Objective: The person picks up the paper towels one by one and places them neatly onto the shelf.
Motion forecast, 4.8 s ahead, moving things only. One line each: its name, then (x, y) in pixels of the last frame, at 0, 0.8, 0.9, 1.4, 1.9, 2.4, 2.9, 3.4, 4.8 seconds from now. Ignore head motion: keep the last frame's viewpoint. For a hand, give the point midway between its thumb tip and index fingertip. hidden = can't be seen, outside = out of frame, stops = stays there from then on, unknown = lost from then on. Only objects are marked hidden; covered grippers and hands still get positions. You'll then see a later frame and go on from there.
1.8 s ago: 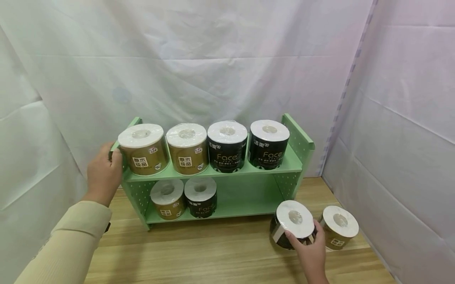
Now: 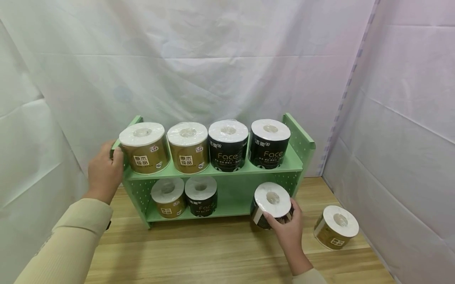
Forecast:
black-wrapped paper roll: (271, 205) (263, 201) (262, 200) (256, 197) (251, 196) (246, 196) (243, 195) (240, 194) (237, 193)
right hand: (278, 207) (269, 202) (268, 201) (261, 197) (256, 194) (249, 192) (245, 191) (242, 188) (238, 188)

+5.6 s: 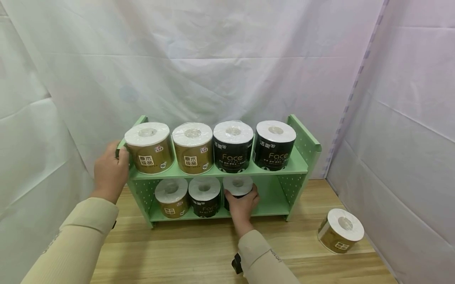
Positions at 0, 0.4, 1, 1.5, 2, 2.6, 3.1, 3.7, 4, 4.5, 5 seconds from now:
right hand: (239, 187) (239, 187) (238, 187) (239, 188) (241, 190) (247, 195) (252, 202) (254, 209) (257, 211) (263, 217) (273, 218)

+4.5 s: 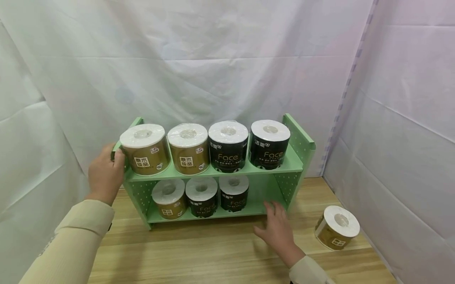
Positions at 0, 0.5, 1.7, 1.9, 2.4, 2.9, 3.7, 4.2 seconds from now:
right hand: (260, 216) (270, 216) (300, 212) (305, 212) (316, 214) (325, 216) (338, 220) (344, 226)

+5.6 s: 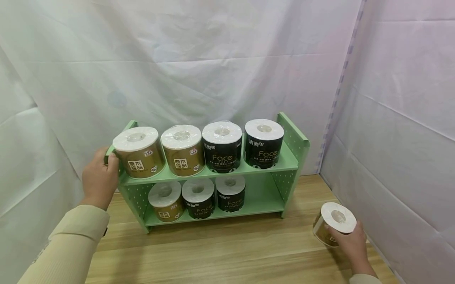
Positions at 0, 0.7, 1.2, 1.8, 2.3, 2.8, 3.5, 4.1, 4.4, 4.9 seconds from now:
gold-wrapped paper roll: (334, 225) (334, 225) (332, 225) (327, 228) (322, 231) (313, 230) (304, 228) (297, 223) (293, 221) (288, 215)
right hand: (343, 225) (341, 224) (339, 224) (333, 227) (327, 229) (320, 229) (312, 228) (304, 224) (300, 222) (294, 215)

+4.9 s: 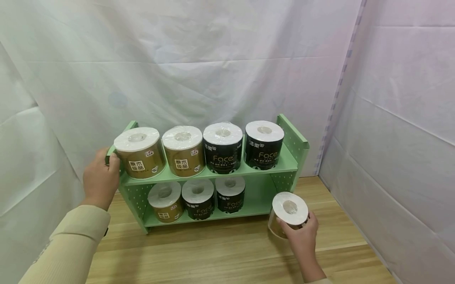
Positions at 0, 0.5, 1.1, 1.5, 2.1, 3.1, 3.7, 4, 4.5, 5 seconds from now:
gold-wrapped paper roll: (288, 216) (282, 213) (278, 209) (273, 205) (269, 201) (266, 197) (265, 195) stops
right hand: (294, 216) (288, 213) (282, 208) (277, 204) (272, 200) (268, 195) (267, 193) (266, 191) stops

